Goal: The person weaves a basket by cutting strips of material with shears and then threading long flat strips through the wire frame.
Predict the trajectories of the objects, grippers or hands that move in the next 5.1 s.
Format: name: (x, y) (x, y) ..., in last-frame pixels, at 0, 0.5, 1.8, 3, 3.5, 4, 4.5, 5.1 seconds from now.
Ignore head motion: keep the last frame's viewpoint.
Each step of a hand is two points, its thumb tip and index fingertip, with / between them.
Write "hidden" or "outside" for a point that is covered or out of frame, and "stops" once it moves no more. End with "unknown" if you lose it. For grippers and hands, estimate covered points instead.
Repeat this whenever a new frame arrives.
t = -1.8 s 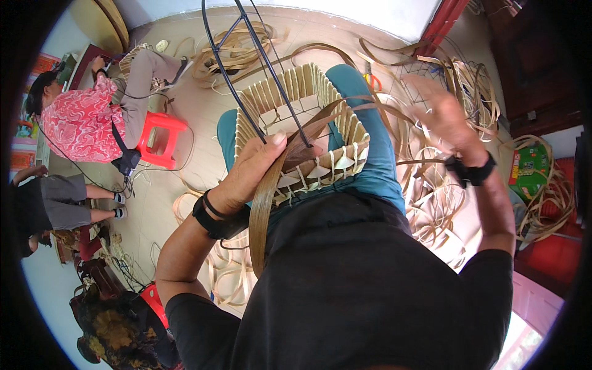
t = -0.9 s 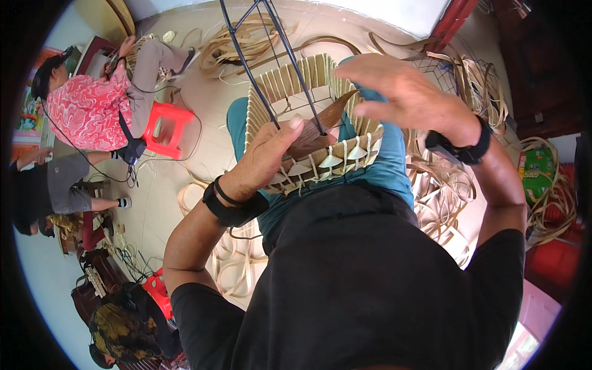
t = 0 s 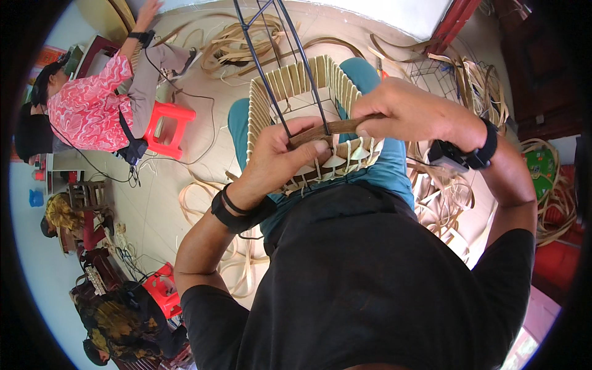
woven basket with black wire handle frame: (310, 122) (308, 126) (301, 126) (303, 129) (299, 123) (295, 130) (293, 126) (304, 117)
long flat brown weaving strip: (338, 127) (339, 160) (305, 92) (233, 128) (275, 134) (293, 129) (261, 89) (320, 114)
left hand: (322, 143)/(329, 126) (320, 147)/(319, 118) (263, 113)/(275, 88) (128, 172)/(129, 166) (170, 174)/(154, 160) (262, 135)/(269, 123) (131, 222)/(119, 214) (279, 124)/(290, 112)
right hand: (367, 130)/(369, 126) (385, 242)/(375, 237) (333, 138)/(340, 123) (315, 130)/(330, 142) (318, 137)/(329, 139) (312, 137)/(324, 140) (310, 138)/(324, 136) (325, 131)/(327, 124)

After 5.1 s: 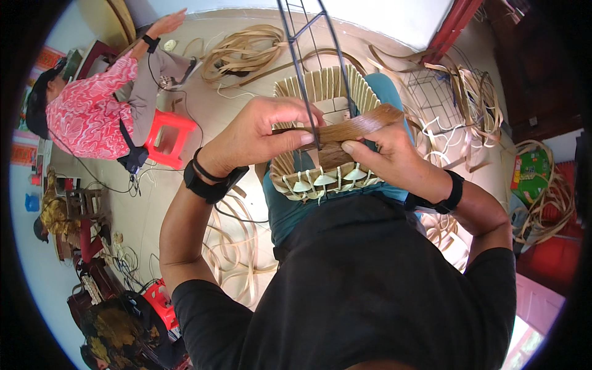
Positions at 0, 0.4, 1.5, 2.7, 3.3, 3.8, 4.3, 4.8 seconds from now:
woven basket with black wire handle frame: (326, 131) (341, 130) (407, 159) (384, 152) (388, 154) stops
long flat brown weaving strip: (342, 129) (284, 130) (362, 150) (365, 143) (357, 145) (363, 144) (332, 168) (343, 156)
left hand: (304, 138)/(315, 126) (144, 135)/(147, 134) (202, 57)/(204, 58) (348, 119)/(364, 123) (340, 137)/(350, 130) (342, 135)/(352, 126) (364, 166)/(370, 147) (339, 161)/(341, 134)
right hand: (346, 145)/(346, 138) (370, 168)/(381, 169) (415, 189)/(419, 191) (394, 164)/(401, 169) (405, 167)/(392, 149) (403, 159)/(398, 159) (400, 164)/(398, 169) (400, 163)/(398, 164)

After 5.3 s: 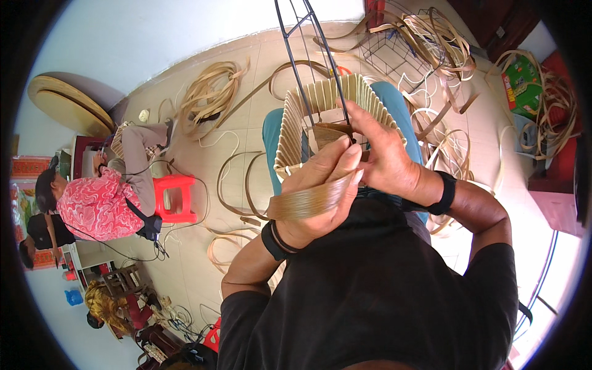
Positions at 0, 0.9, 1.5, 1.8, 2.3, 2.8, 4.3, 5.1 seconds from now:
long flat brown weaving strip: (310, 201) (320, 164) (301, 126) (307, 116) (308, 126) (323, 91) (344, 118) (377, 115)
left hand: (353, 169)/(355, 145) (334, 135)/(323, 119) (324, 118)/(319, 112) (343, 114)/(350, 106) (333, 111)/(347, 104) (323, 119)/(337, 112) (337, 124)/(350, 115) (334, 120)/(348, 113)
right hand: (338, 158)/(347, 98) (348, 128)/(343, 114) (345, 116)/(316, 88) (362, 120)/(349, 106) (353, 106)/(334, 89) (396, 33)/(377, 23) (541, 162)/(544, 150) (545, 139)/(549, 132)

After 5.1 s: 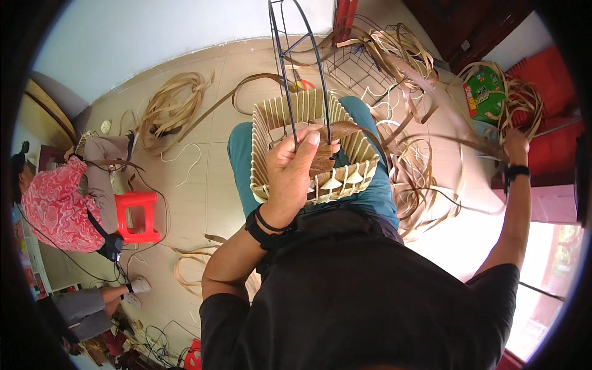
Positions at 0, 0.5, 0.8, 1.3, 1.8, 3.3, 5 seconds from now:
woven basket with black wire handle frame: (313, 145) (317, 151) (314, 149) (312, 152) (311, 154) (316, 148) (302, 153)
long flat brown weaving strip: (344, 129) (325, 137) (335, 131) (336, 135) (342, 136) (318, 100) (303, 106)
left hand: (311, 134)/(323, 127) (313, 134)/(322, 126) (318, 143)/(325, 125) (331, 147)/(336, 134) (330, 146)/(329, 129) (273, 123)/(278, 101) (265, 121)/(275, 106)
right hand: (508, 139)/(512, 132) (338, 139)/(335, 139) (353, 138)/(357, 137) (360, 142)/(365, 141) (378, 153)/(368, 135) (317, 133)/(329, 141) (316, 144)/(319, 139)

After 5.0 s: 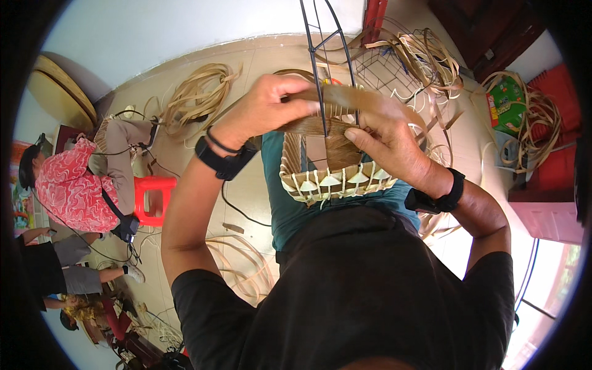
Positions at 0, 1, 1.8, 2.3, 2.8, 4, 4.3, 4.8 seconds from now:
woven basket with black wire handle frame: (338, 143) (339, 140) (340, 140) (348, 143) (357, 111) (360, 139) stops
long flat brown weaving strip: (342, 97) (326, 102) (305, 123) (287, 146) (285, 170) (320, 88) (327, 83) (324, 83)
left hand: (304, 108)/(314, 95) (264, 119)/(266, 111) (283, 145)/(292, 138) (305, 134)/(311, 126) (349, 144)/(337, 116) (336, 106)/(342, 103) (338, 105)/(345, 92) (347, 107)/(348, 88)
right hand: (352, 135)/(354, 131) (351, 132)/(364, 139) (350, 132)/(362, 138) (352, 130)/(362, 132) (317, 167)/(303, 149) (357, 116)/(336, 73) (364, 110)/(355, 92) (356, 79)/(346, 63)

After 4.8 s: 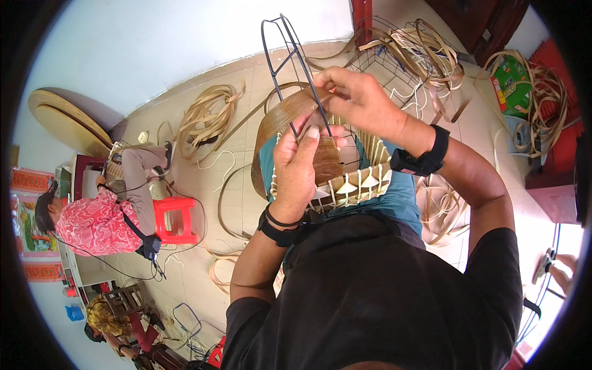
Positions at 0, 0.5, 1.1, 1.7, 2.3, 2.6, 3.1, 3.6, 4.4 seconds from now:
woven basket with black wire handle frame: (331, 155) (336, 158) (330, 153) (334, 153) (333, 160) (330, 154) (329, 154) (326, 153) (313, 156)
long flat brown weaving strip: (291, 109) (359, 95) (313, 130) (344, 112) (292, 123) (380, 113) (342, 129) (357, 132) (325, 180)
left hand: (316, 128)/(318, 108) (319, 135)/(325, 118) (318, 137)/(325, 123) (318, 134)/(327, 122) (319, 134)/(324, 121) (319, 132)/(325, 116) (321, 141)/(329, 125) (334, 147)/(333, 127) (354, 158)/(299, 115)
right hand: (322, 99)/(311, 84) (463, 45)/(454, 38) (408, 94)/(404, 59) (546, 127)/(545, 126) (352, 120)/(340, 94) (482, 83)/(483, 73) (372, 124)/(362, 105) (390, 142)/(401, 149) (351, 244)/(362, 231)

